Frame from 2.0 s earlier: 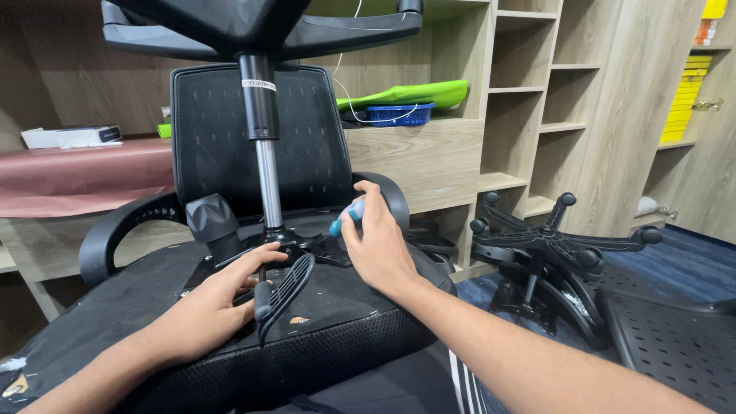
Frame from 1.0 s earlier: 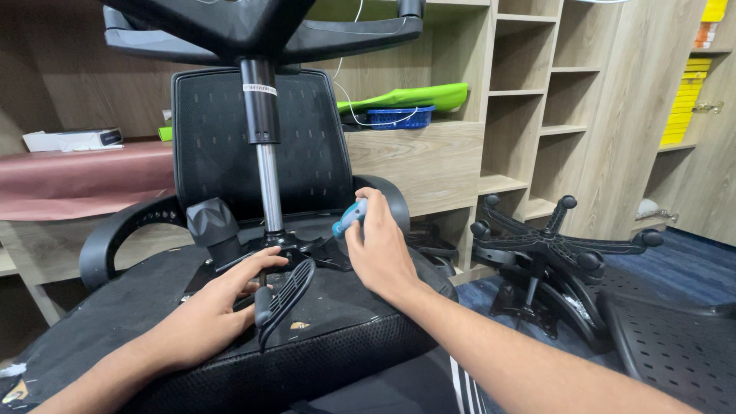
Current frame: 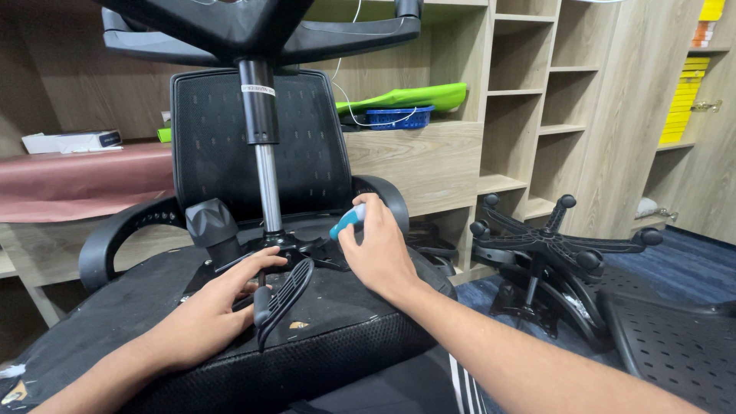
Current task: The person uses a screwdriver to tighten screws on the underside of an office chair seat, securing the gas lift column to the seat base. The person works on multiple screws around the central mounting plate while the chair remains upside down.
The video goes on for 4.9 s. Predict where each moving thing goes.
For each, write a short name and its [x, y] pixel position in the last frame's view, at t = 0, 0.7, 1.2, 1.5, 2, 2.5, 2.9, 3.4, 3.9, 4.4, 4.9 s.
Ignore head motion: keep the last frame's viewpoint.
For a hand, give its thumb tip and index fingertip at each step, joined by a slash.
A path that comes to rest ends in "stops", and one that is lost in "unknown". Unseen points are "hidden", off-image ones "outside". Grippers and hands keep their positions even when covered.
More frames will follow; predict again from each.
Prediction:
teal and grey screwdriver: [342, 227] [339, 227] [338, 230] [339, 231] [343, 225] [343, 226] [342, 232] [345, 228] [357, 223] [388, 229] [376, 221]
left hand: [278, 301]/[289, 256] [278, 299]/[288, 255] [277, 300]/[287, 256] [279, 299]/[287, 256] [277, 300]/[288, 254] [279, 300]/[291, 255] [279, 299]/[290, 256] [279, 300]/[289, 256] [251, 302]/[281, 252] [246, 292]/[265, 267] [271, 302]/[286, 266]
right hand: [345, 225]/[358, 202] [341, 227]/[352, 200] [335, 228]/[351, 215] [341, 225]/[354, 202] [338, 225]/[356, 209] [348, 225]/[358, 200] [345, 230]/[360, 213] [352, 225]/[374, 197] [370, 203]/[386, 208] [415, 203]/[421, 221] [394, 188]/[416, 194]

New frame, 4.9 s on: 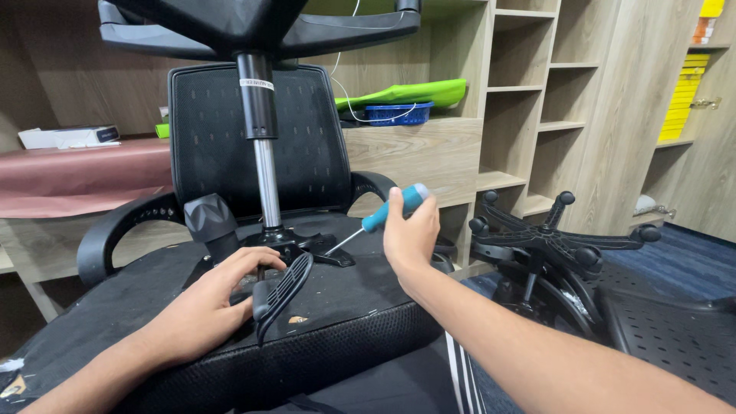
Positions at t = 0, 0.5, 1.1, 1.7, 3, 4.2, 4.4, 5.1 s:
teal and grey screwdriver: [376, 219] [372, 221] [366, 222] [361, 219] [350, 216] stops
right hand: [394, 185]/[417, 191] [397, 181]/[407, 187] [385, 189]/[398, 182] [382, 194]/[396, 169] [362, 193]/[387, 160] [350, 198]/[370, 169] [357, 200]/[383, 156] [356, 200]/[381, 164]

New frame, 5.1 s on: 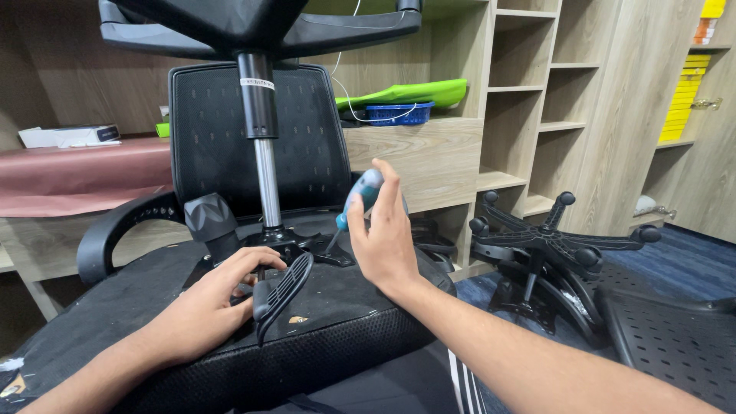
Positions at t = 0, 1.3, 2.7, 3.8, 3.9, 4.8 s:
right hand: [355, 198]/[380, 162] [353, 192]/[378, 164] [344, 194]/[365, 164] [361, 201]/[373, 169] stops

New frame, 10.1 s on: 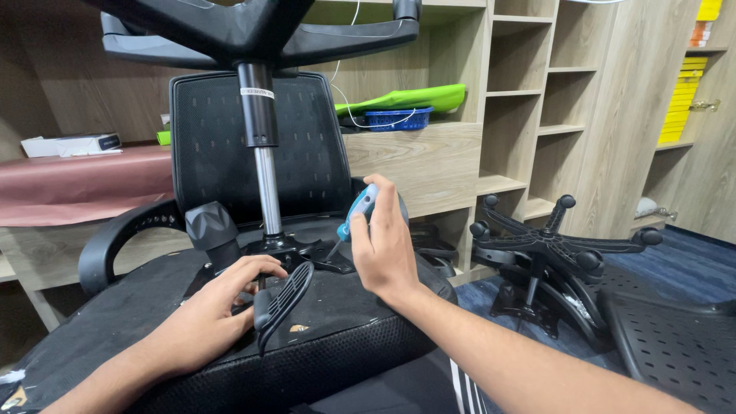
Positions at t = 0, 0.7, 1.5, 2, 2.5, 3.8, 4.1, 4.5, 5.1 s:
right hand: [359, 210]/[371, 181] [358, 209]/[371, 180] [347, 204]/[366, 179] [361, 206]/[380, 170] [356, 201]/[376, 168] [353, 199]/[373, 170] [366, 204]/[378, 173] [350, 200]/[373, 175] [349, 200]/[367, 178]

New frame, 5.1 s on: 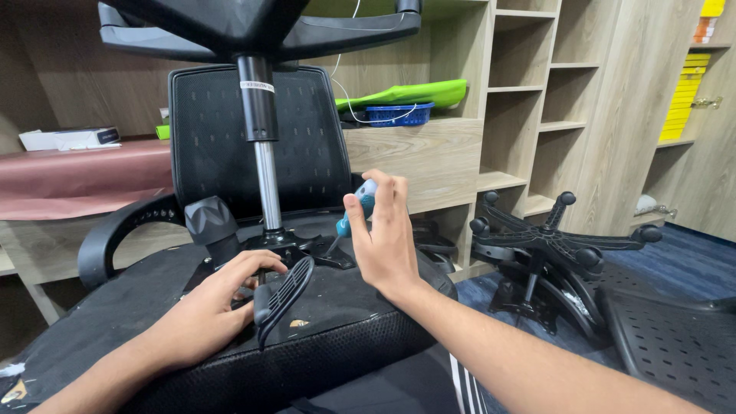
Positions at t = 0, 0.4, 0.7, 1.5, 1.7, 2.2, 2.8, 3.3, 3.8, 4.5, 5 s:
teal and grey screwdriver: [347, 221] [350, 220] [348, 220] [348, 219] [349, 218] [349, 218] [348, 220] [346, 221] [353, 218] [373, 238] [341, 239]
left hand: [280, 299]/[286, 266] [278, 299]/[287, 266] [279, 298]/[287, 264] [277, 298]/[286, 265] [278, 298]/[286, 266] [277, 298]/[286, 264] [276, 297]/[287, 264] [277, 297]/[286, 266] [273, 298]/[281, 259] [259, 263]/[256, 253] [262, 266]/[251, 260]
right hand: [349, 195]/[367, 173] [363, 202]/[376, 167] [349, 195]/[366, 173] [351, 196]/[371, 164] [359, 201]/[376, 162] [354, 194]/[373, 158] [350, 191]/[371, 171] [347, 200]/[368, 174] [359, 206]/[394, 158] [382, 189]/[375, 212] [330, 259]/[350, 241]

